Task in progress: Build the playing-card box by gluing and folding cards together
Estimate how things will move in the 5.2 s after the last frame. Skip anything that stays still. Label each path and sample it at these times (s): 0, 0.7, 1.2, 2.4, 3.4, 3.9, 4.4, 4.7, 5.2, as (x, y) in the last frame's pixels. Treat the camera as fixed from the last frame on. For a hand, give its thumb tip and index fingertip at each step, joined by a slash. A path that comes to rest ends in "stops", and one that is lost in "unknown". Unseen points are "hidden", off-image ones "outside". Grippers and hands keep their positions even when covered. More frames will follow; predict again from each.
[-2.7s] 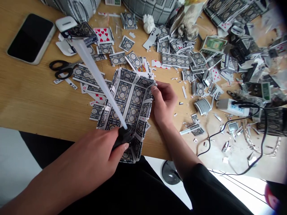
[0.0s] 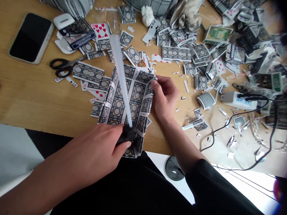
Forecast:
black hot glue gun with long glue stick: (128, 134) (121, 133) (128, 133) (125, 135) (122, 133) (124, 133) (124, 134) (127, 134) (113, 131)
left hand: (126, 138)/(121, 144) (122, 139)/(112, 142) (127, 139)/(119, 145) (124, 141)/(113, 147) (125, 141)/(117, 141) (124, 140)/(113, 145) (124, 140)/(110, 145) (126, 140)/(113, 144) (116, 138)/(102, 143)

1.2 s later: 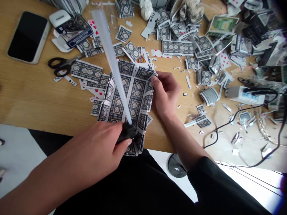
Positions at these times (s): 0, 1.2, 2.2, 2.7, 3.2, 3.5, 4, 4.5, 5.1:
black hot glue gun with long glue stick: (128, 131) (125, 133) (122, 132) (124, 131) (124, 132) (127, 132) (113, 129) (116, 129) (122, 131)
left hand: (128, 138)/(120, 143) (124, 139)/(113, 145) (125, 139)/(118, 139) (125, 138)/(113, 144) (124, 138)/(110, 144) (126, 138)/(114, 143) (116, 137)/(102, 141) (118, 136)/(104, 142) (123, 138)/(108, 144)

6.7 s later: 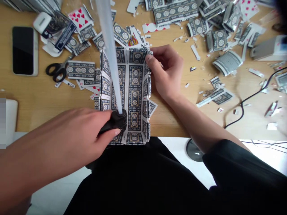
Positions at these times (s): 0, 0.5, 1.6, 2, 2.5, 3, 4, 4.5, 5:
black hot glue gun with long glue stick: (117, 121) (117, 121) (114, 122) (114, 125) (123, 126) (131, 123) hidden hidden (119, 119)
left hand: (118, 126)/(100, 134) (115, 127)/(100, 135) (109, 127)/(96, 136) (108, 133)/(97, 137) (116, 131)/(108, 134) (124, 131)/(113, 135) unknown
right hand: (147, 56)/(147, 55) (147, 56)/(146, 56) (145, 54)/(146, 55) (146, 54)/(147, 56) (146, 53)/(147, 55) (146, 54)/(146, 56) (141, 54)/(142, 53) (148, 50)/(158, 33) (137, 157)/(139, 157)

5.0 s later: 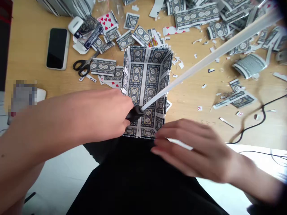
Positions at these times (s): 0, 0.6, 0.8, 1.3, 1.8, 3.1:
black hot glue gun with long glue stick: (135, 113) (136, 113) (135, 112) (136, 112) (136, 103) (137, 93)
left hand: (122, 119)/(115, 119) (124, 118)/(116, 117) (124, 118)/(116, 115) (124, 118)/(117, 115) (123, 109)/(117, 106) (127, 102)/(119, 100)
right hand: (156, 147)/(158, 147) (147, 144)/(135, 138) stops

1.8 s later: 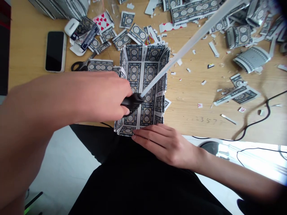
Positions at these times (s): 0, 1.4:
black hot glue gun with long glue stick: (134, 102) (135, 92)
left hand: (122, 108)/(115, 106) (125, 101)/(117, 99)

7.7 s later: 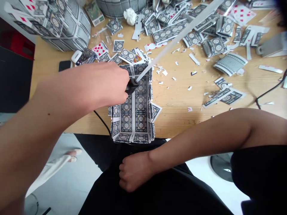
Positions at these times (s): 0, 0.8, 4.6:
left hand: (123, 95)/(119, 89) (127, 89)/(118, 87) (124, 92)/(117, 86)
right hand: (125, 181)/(127, 181) (117, 183)/(124, 185) (104, 156)/(108, 151)

